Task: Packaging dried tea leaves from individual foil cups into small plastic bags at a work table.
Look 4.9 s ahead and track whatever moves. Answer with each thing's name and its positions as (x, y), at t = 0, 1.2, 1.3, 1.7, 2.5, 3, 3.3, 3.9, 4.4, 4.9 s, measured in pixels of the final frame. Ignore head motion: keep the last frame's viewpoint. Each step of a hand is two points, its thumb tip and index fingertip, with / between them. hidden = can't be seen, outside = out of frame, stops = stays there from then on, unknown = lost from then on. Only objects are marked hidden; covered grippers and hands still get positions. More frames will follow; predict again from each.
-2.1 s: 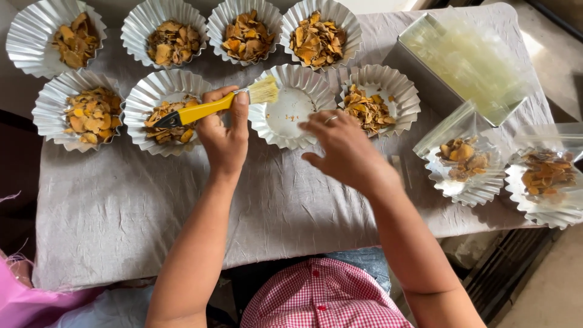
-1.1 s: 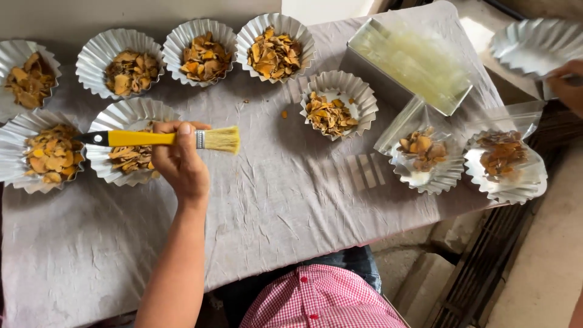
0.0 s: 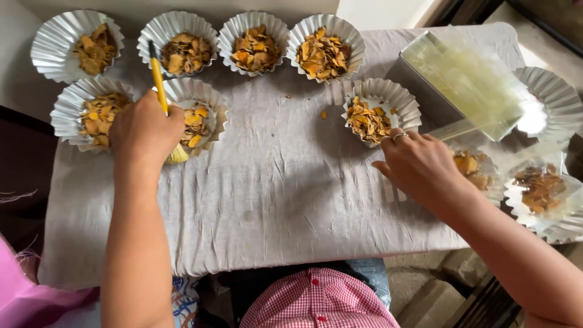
yellow-handled paintbrush: (162, 98) (179, 99) stops
fluted foil cup: (383, 111) (309, 119) (305, 117) (304, 114) (290, 110) stops
small clear plastic bag: hidden hidden hidden hidden (341, 126) (335, 172) (335, 167) (313, 168) (328, 154) (332, 109)
bunch of dried orange-brown tea leaves: (368, 120) (304, 130) (301, 127) (298, 124) (286, 119) stops
left hand: (175, 108)/(162, 116) (299, 159)/(282, 144) (298, 156)/(281, 141) (295, 154)/(280, 141) (316, 142)/(293, 96) (303, 129)/(308, 90) (324, 176)/(321, 109) (301, 165)/(323, 140) (319, 147)/(333, 116) (293, 157)/(290, 149)
right hand: (384, 168)/(391, 149) (441, 87)/(448, 70) (440, 82)/(447, 69) (441, 77)/(448, 67) (383, 136)/(375, 133) (309, 213)/(335, 125) (306, 214)/(341, 127) (296, 197)/(308, 138) (308, 184)/(312, 135) (315, 132)/(328, 85)

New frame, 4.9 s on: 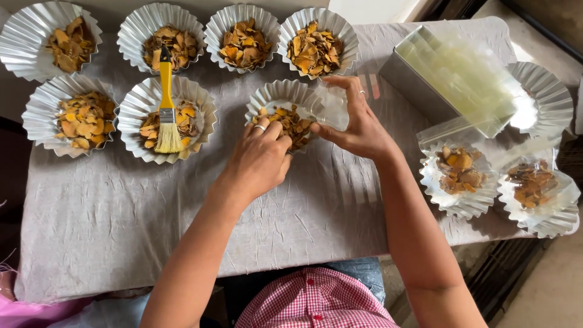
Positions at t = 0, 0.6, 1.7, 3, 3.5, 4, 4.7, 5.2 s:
small clear plastic bag: (329, 108) (329, 109) (314, 111) (333, 100) (326, 108) (318, 109) (313, 111) (309, 113)
bunch of dried orange-brown tea leaves: (286, 126) (296, 130) (289, 111) (296, 130) (301, 126) (286, 117) (278, 115) (276, 112)
left hand: (289, 157)/(285, 149) (275, 142)/(288, 124) (295, 106)/(298, 91) (289, 145)/(294, 123) (296, 133)/(292, 126) (284, 117)/(289, 103) (283, 112)/(286, 99) (288, 116)/(287, 103)
right hand: (311, 132)/(324, 82) (307, 137)/(317, 79) (291, 146)/(307, 80) (310, 134)/(337, 66) (308, 139)/(323, 73) (302, 147)/(312, 75) (297, 148)/(307, 78) (297, 148)/(305, 80)

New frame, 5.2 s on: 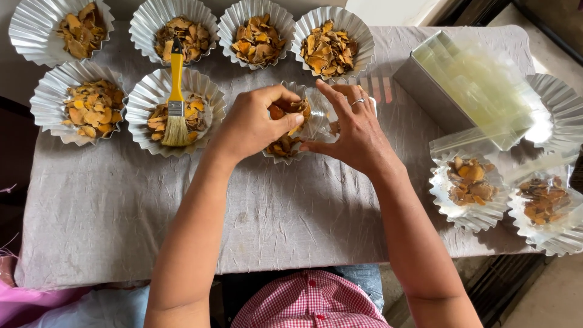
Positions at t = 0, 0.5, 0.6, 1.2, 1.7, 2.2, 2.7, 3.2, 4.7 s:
small clear plastic bag: (320, 115) (318, 116) (324, 111) (342, 106) (335, 110) (333, 109) (334, 110) (325, 112) (329, 111)
bunch of dried orange-brown tea leaves: (291, 117) (297, 118) (308, 119) (345, 113) (340, 118) (338, 117) (339, 117) (327, 115) (329, 114)
left hand: (299, 117)/(298, 104) (305, 101)/(306, 96) (301, 94)/(303, 86) (292, 135)/(295, 112) (303, 144)/(300, 114) (293, 139)/(303, 129) (290, 128)/(295, 120) (304, 112)/(308, 97) (308, 149)/(298, 124)
right hand: (304, 150)/(318, 82) (298, 154)/(317, 82) (299, 149)/(326, 76) (314, 134)/(347, 70) (309, 145)/(333, 76) (309, 144)/(333, 76) (312, 144)/(334, 77) (308, 148)/(323, 81) (313, 148)/(328, 81)

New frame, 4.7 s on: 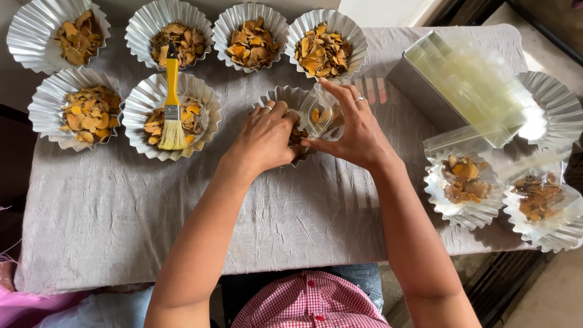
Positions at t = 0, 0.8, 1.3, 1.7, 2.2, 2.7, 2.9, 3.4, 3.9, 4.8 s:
left hand: (304, 151)/(294, 126) (275, 136)/(284, 133) (299, 111)/(301, 97) (287, 101)/(299, 90) (284, 144)/(281, 142) (271, 139)/(277, 132) (276, 149)/(279, 127) (276, 137)/(282, 133) (284, 102)/(284, 93) (272, 100)/(288, 92)
right hand: (308, 150)/(321, 83) (303, 149)/(316, 84) (301, 149)/(316, 83) (300, 137)/(328, 74) (306, 134)/(335, 70) (304, 140)/(324, 73) (304, 142)/(323, 74) (305, 148)/(314, 85) (300, 149)/(315, 87) (305, 132)/(338, 70)

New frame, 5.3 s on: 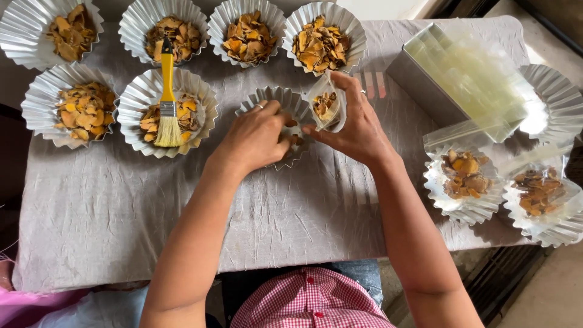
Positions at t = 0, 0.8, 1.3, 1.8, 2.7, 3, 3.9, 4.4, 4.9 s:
small clear plastic bag: (326, 103) (324, 105) (323, 106) (322, 107) (317, 111) (314, 111) (325, 102) (322, 104) (319, 107)
bunch of dried orange-brown tea leaves: (324, 105) (321, 107) (320, 108) (320, 109) (313, 113) (309, 114) (322, 104) (320, 107) (317, 111)
left hand: (287, 142)/(287, 132) (263, 150)/(265, 156) (266, 147)/(277, 124) (279, 138)/(282, 130) (277, 118)/(280, 113) (291, 105)/(296, 92) (287, 138)/(293, 138) (280, 140)/(284, 135) (281, 112)/(281, 113)
right hand: (304, 132)/(330, 73) (304, 133)/(325, 73) (304, 135)/(324, 74) (305, 136)/(324, 75) (308, 139)/(317, 83) (304, 141)/(315, 84) (306, 135)/(332, 73) (307, 139)/(329, 76) (305, 142)/(323, 78)

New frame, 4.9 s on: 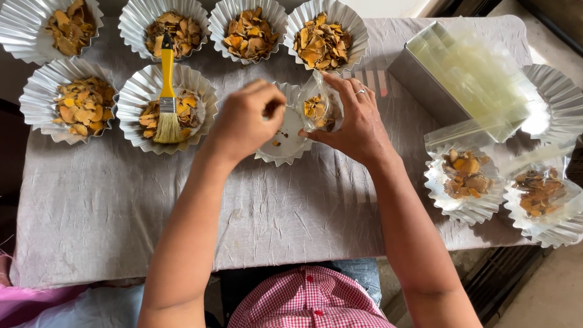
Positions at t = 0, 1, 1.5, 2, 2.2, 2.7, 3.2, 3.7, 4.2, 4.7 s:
small clear plastic bag: (320, 105) (320, 104) (319, 106) (314, 111) (316, 108) (320, 104) (316, 110) (312, 119) (311, 129) (305, 128)
bunch of dried orange-brown tea leaves: (317, 108) (317, 108) (316, 110) (311, 117) (312, 112) (317, 108) (312, 116) (313, 131) (311, 140) (307, 139)
left hand: (281, 109)/(281, 110) (273, 126)/(282, 128) (275, 130)/(285, 128) (298, 101)/(303, 90) (284, 94)/(289, 85) (268, 130)/(274, 131) (298, 102)/(301, 104) (292, 113)/(303, 95) (292, 132)/(299, 125) (305, 118)/(299, 104)
right hand: (305, 140)/(324, 75) (306, 139)/(324, 76) (305, 140)/(322, 76) (299, 146)/(313, 83) (302, 143)/(318, 78) (307, 139)/(325, 75) (299, 146)/(319, 82) (333, 98)/(318, 94) (323, 102)/(306, 100) (328, 103)/(316, 97)

